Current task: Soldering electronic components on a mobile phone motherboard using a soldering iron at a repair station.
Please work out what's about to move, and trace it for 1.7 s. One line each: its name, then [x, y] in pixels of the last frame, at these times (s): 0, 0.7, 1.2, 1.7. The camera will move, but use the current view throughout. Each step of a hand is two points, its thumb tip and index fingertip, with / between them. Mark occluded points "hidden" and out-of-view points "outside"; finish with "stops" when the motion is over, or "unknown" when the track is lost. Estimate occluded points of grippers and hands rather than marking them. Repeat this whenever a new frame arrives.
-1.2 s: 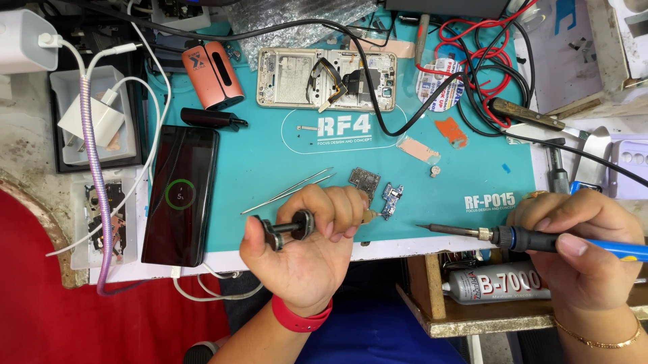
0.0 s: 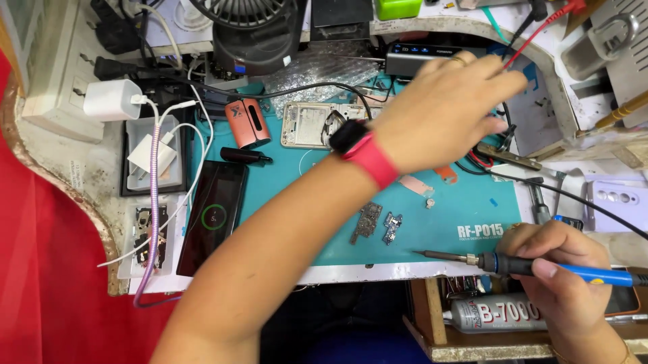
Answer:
blue-handled soldering iron: [526, 266] [510, 262] [506, 253] [491, 277]
metal tweezers: hidden [316, 213] [332, 243] [357, 237]
left hand: [495, 129]/[507, 98] [311, 220]/[311, 220] [311, 241]/[320, 245] [349, 236]/[348, 238]
right hand: [539, 265]/[529, 258] [526, 264]/[519, 253] [542, 267]/[527, 249] [499, 280]/[506, 275]

